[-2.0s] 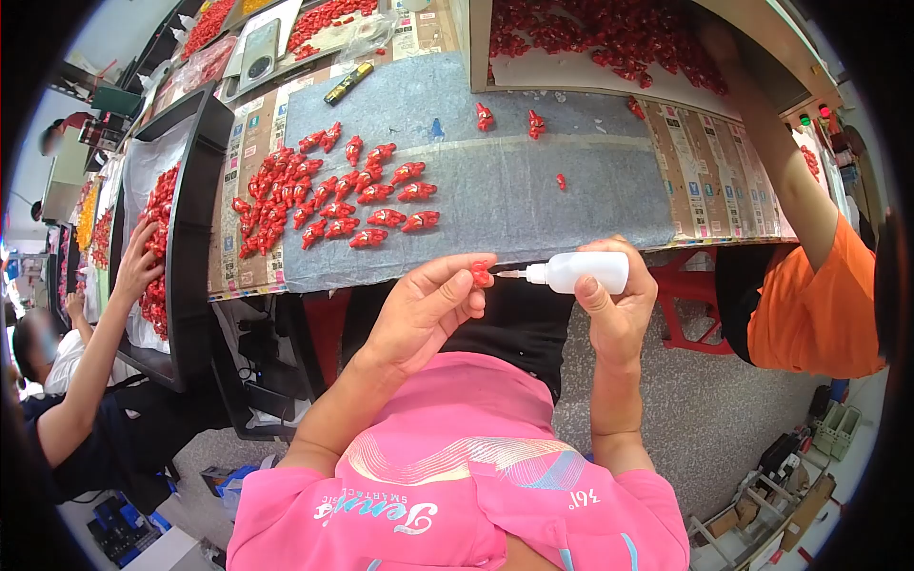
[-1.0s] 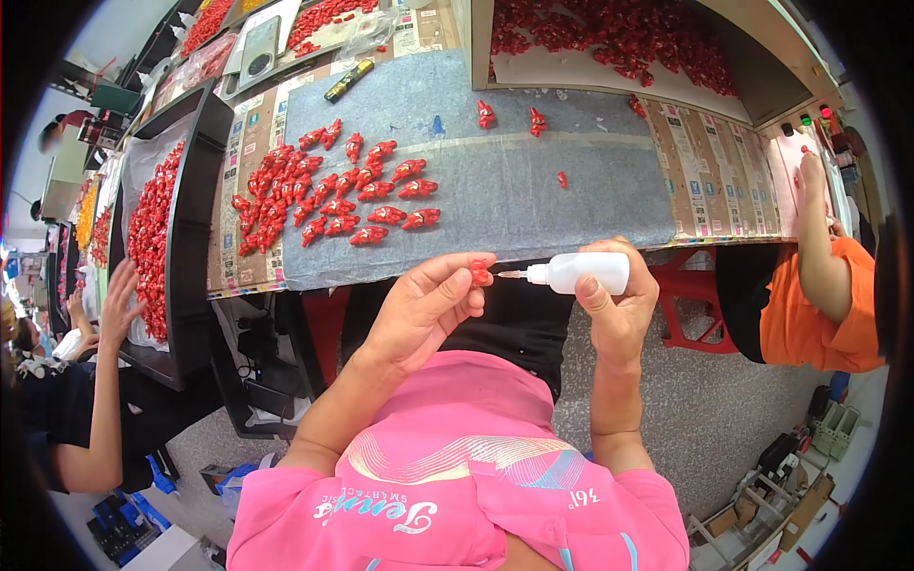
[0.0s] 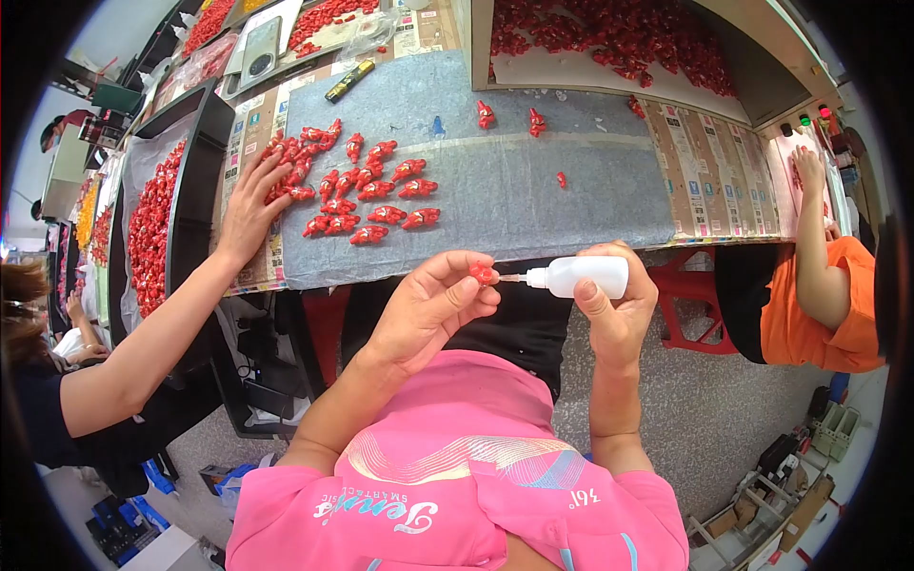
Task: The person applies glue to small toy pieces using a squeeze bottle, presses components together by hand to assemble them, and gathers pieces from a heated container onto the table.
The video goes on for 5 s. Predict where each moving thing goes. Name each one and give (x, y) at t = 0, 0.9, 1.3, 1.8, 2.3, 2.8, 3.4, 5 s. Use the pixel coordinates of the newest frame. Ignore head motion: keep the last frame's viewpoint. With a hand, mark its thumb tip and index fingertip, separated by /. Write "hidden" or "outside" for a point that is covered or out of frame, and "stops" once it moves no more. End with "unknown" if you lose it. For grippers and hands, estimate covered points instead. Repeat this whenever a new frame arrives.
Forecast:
white squeeze glue bottle: (583, 277) (595, 262) (514, 186) stops
red toy figure: (484, 276) (487, 278) (477, 278) (475, 281) (475, 282) (483, 295) (493, 297) (496, 306)
tiny red toy part: (561, 180) (561, 180) (563, 178) (565, 177) (541, 240) (498, 291) (503, 293) hidden
left hand: (473, 280)/(486, 263) (474, 281)/(488, 265) (469, 285)/(480, 268) (468, 288)/(477, 269) (467, 290)/(474, 269) (479, 310)/(476, 281) (491, 309)/(483, 290) unknown
right hand: (576, 286)/(585, 258) (583, 266)/(591, 242) (515, 205)/(529, 176) (567, 189)/(578, 172) (539, 253)/(547, 239) (504, 305)/(508, 286) (511, 302)/(511, 288) (510, 312)/(510, 301)

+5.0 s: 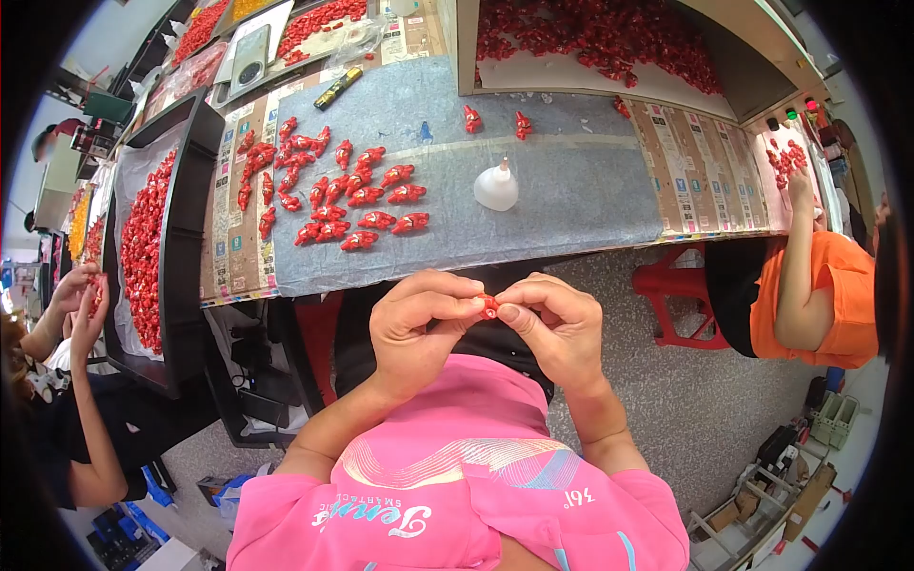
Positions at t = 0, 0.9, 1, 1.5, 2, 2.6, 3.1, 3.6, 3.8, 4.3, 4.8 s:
red toy figure: (487, 307) (482, 305) (480, 306) (476, 308) (482, 309) (476, 305) (426, 283) (286, 240) (290, 230) stops
right hand: (500, 312)/(500, 301) (495, 315)/(499, 301) (493, 318)/(496, 301) (493, 316)/(494, 301) (493, 317)/(501, 306) (491, 308)/(490, 294) (499, 292)/(496, 279) (503, 288)/(500, 278) (505, 285)/(502, 275) (577, 144)/(574, 131) (525, 116)/(531, 106)

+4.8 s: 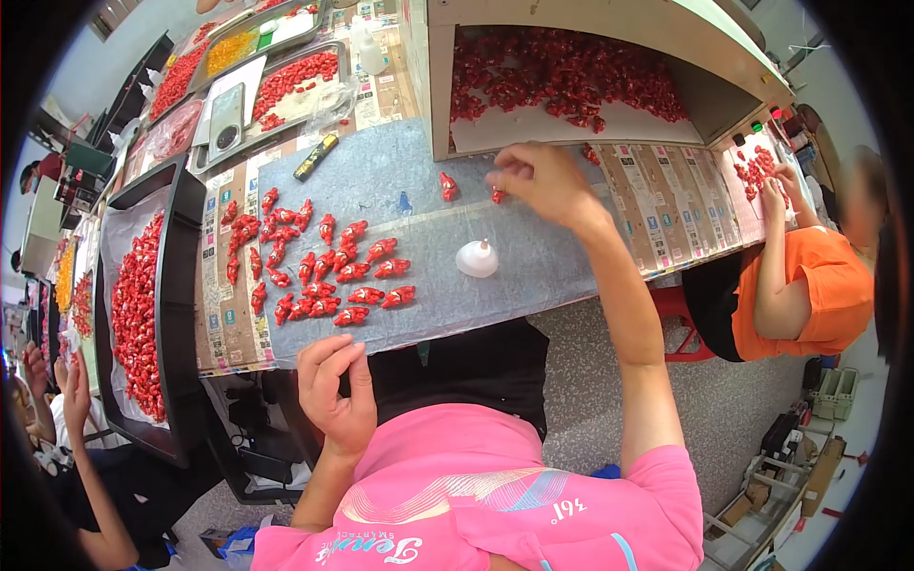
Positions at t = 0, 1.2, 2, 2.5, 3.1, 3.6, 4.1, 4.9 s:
red toy figure: (498, 191) (453, 346) (527, 277) (542, 234) stops
bunch of red toy figures: (344, 271) (344, 271) (344, 271) (344, 271) (270, 235) (246, 226) (118, 321) hidden
bunch of red toy figures: (260, 234) (260, 234) (260, 234) (253, 254) (188, 273) (124, 297) (124, 297) (192, 233)
left hand: (359, 353)/(357, 349) (449, 354)/(449, 340) (347, 344)/(316, 314) (261, 255)/(245, 205) (265, 261)/(228, 236) (204, 225)/(217, 208) (87, 337)/(87, 319) (205, 254)/(196, 242)
right hand: (500, 182)/(504, 169) (507, 309)/(514, 289) (517, 289)/(521, 276) (383, 366)/(378, 310) (280, 296)/(262, 211) (216, 241)/(211, 208) (96, 311)/(93, 310) (238, 282)/(219, 225)

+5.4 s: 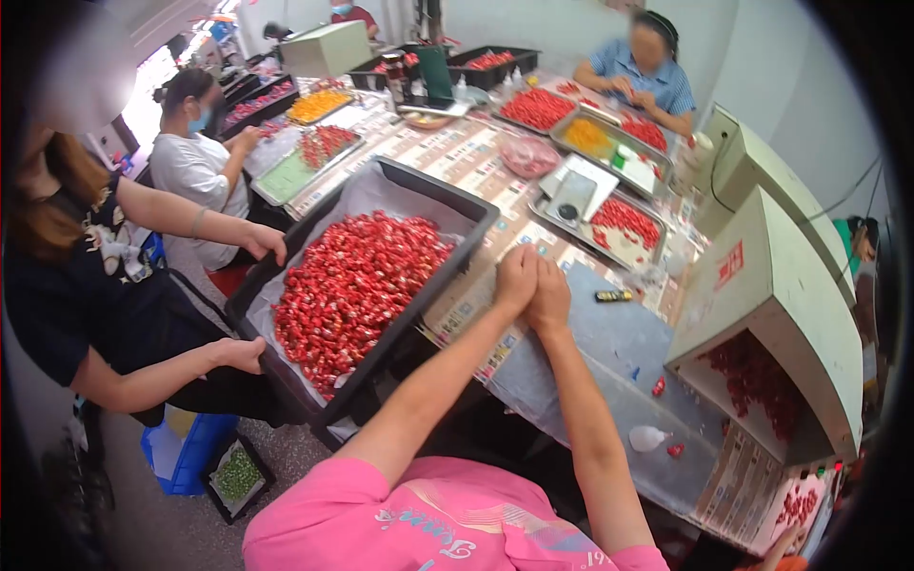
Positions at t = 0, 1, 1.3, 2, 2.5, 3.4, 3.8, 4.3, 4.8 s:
left hand: (531, 247)/(535, 249) (428, 318)/(427, 295) (478, 310)/(485, 298) (553, 444)/(564, 436) (574, 406)/(574, 400) (411, 406)/(392, 385) (439, 435)/(428, 420) (252, 378)/(224, 370) (425, 450)/(428, 460)
right hand: (530, 272)/(534, 258) (516, 301)/(528, 280) (520, 314)/(524, 302) (547, 499)/(547, 493) (581, 503)/(583, 497) (575, 472)/(575, 470) (561, 481)/(561, 480) (558, 479)/(558, 480) (571, 495)/(568, 498)

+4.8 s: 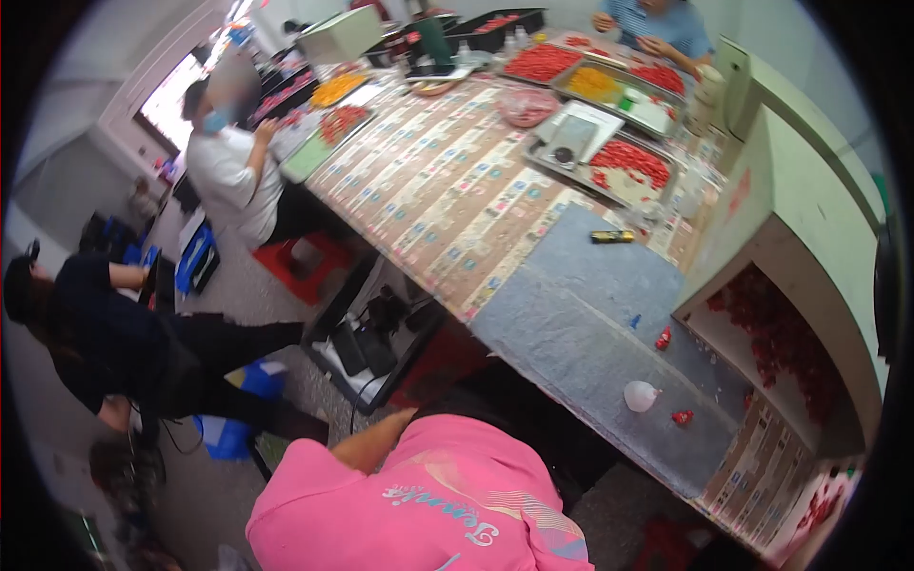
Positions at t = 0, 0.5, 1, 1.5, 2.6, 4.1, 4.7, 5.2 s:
left hand: (431, 402)/(437, 413) (430, 380)/(434, 392) (488, 376)/(485, 360) (511, 402)/(519, 386) (506, 415)/(504, 409) (492, 463)/(515, 448) (369, 567)/(453, 546) (373, 541)/(462, 557)
right hand: (581, 464)/(579, 467) (552, 499)/(546, 502) (586, 488)/(567, 481) (581, 485)/(590, 477) (583, 437)/(605, 435) (684, 494)/(699, 484) unknown

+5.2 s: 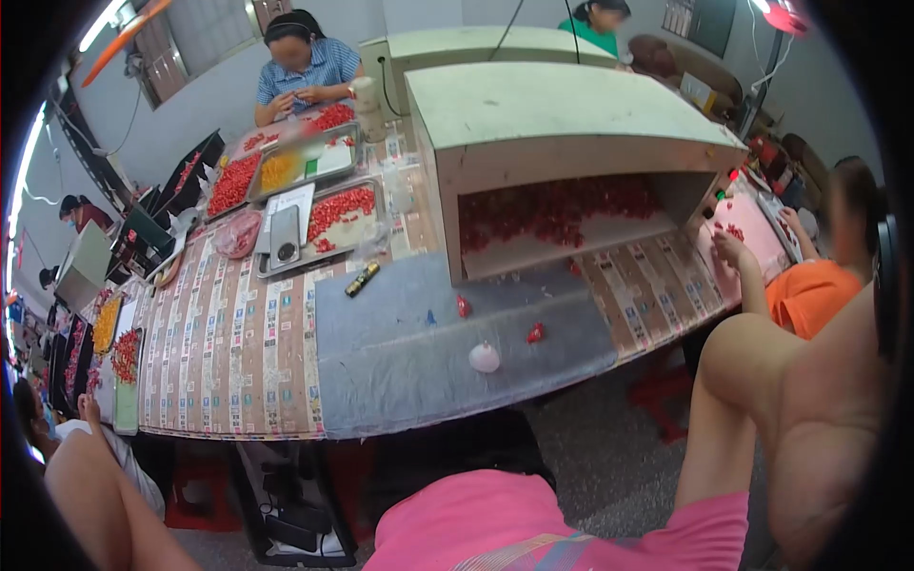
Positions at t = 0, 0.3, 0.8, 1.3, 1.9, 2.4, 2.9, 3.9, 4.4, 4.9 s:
white squeeze glue bottle: (484, 358) (484, 358) (481, 355) (355, 425) (330, 492) stops
black and yellow lighter: (363, 278) (363, 278) (363, 278) (363, 278) (346, 320) (344, 463) (333, 459) stops
right hand: (839, 351)/(878, 297) (719, 316)/(756, 274) (480, 370)/(484, 341) (386, 343)/(366, 334) (351, 331)/(342, 328) (333, 470)/(339, 473) (326, 455)/(346, 470) (327, 451)/(340, 463) stops

